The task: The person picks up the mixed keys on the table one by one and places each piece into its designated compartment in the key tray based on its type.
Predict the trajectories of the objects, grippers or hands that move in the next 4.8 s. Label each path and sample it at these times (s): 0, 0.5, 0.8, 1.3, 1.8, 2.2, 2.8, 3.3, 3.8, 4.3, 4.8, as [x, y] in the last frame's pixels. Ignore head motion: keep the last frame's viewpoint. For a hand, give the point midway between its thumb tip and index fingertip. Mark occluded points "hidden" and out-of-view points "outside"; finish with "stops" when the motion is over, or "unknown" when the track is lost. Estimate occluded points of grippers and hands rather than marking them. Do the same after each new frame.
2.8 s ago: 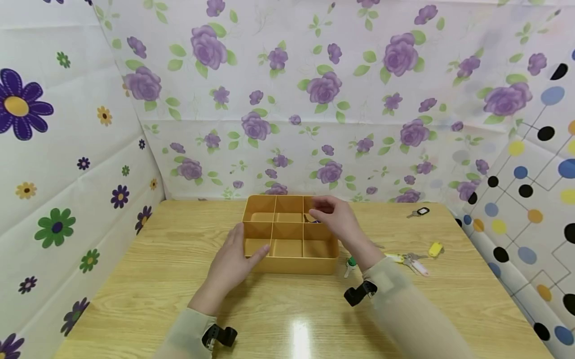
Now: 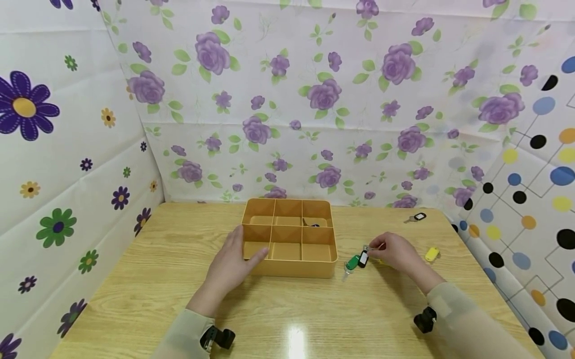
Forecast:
key with black tag: [364, 256] [363, 257] [364, 257] [366, 259] [363, 260] [360, 252] [365, 240] [363, 234] [361, 227] [357, 222] [346, 215]
right hand: [363, 250] [361, 251] [360, 250] [360, 249] [358, 249] [358, 245] [364, 234] [365, 229] [365, 224] [362, 219] [351, 213]

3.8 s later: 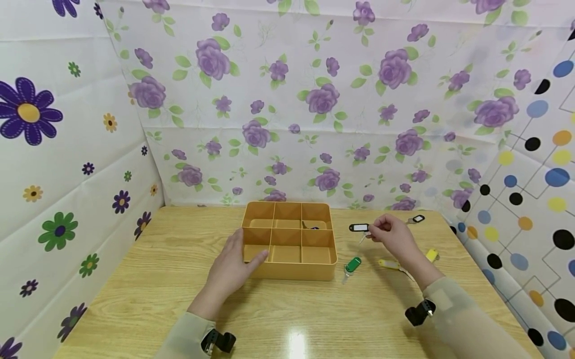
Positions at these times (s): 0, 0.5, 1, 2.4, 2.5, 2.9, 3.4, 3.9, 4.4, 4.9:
key with black tag: [360, 228] [356, 224] [345, 217] [302, 212] [299, 211] [288, 212] [276, 216] [270, 216] [267, 215] hidden
right hand: [364, 226] [361, 221] [350, 215] [309, 209] [306, 209] [294, 211] [283, 213] [276, 213] [273, 212] [270, 208]

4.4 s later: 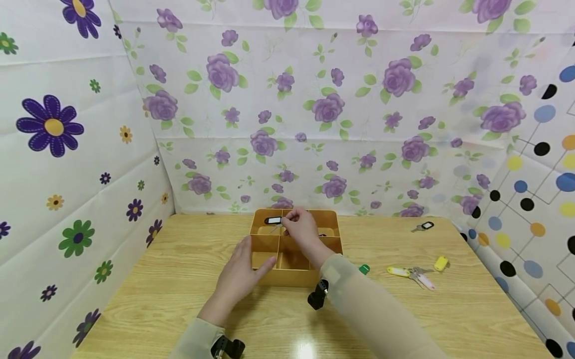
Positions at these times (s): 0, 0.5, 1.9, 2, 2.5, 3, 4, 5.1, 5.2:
right hand: [280, 218] [278, 215] [306, 208] [310, 208] [328, 207] [346, 208] [380, 209] [407, 211] [409, 211]

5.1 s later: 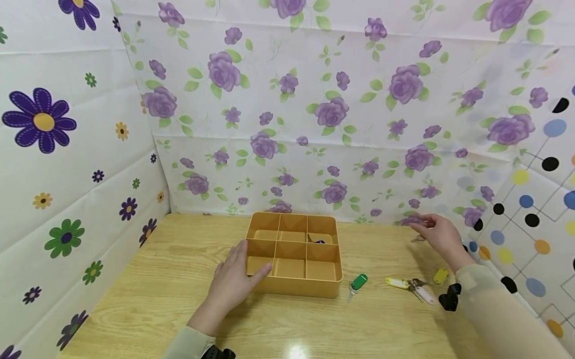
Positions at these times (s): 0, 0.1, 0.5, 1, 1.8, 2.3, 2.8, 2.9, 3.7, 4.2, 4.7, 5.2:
right hand: [408, 220] [410, 220] [414, 222] [416, 229] [409, 237] [414, 238] stops

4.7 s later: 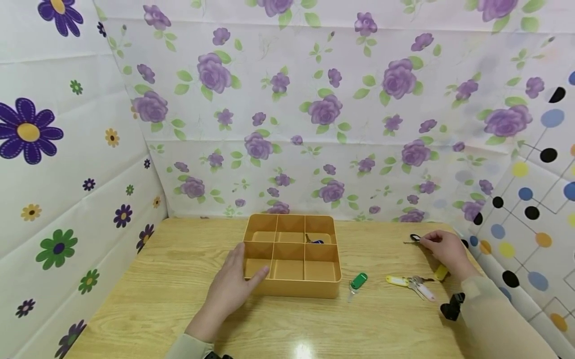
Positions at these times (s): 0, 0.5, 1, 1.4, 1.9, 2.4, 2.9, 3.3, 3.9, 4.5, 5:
key with black tag: [415, 238] [414, 241] [408, 236] [396, 233] [380, 231] [358, 231] [338, 228] [320, 229] [296, 228] [282, 228] [274, 231]
right hand: [415, 239] [414, 237] [409, 233] [398, 228] [383, 225] [361, 225] [341, 222] [325, 221] [301, 221] [287, 222] [280, 224]

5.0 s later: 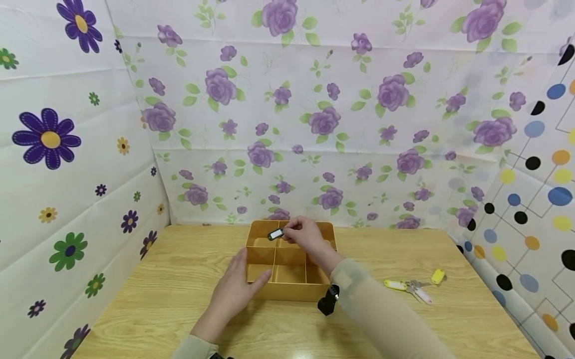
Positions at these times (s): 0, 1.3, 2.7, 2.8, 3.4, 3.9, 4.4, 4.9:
key with black tag: [276, 235] [267, 243] stops
right hand: [281, 229] [274, 229] [275, 229] [275, 228] [282, 230] [296, 230] [308, 234] [317, 239]

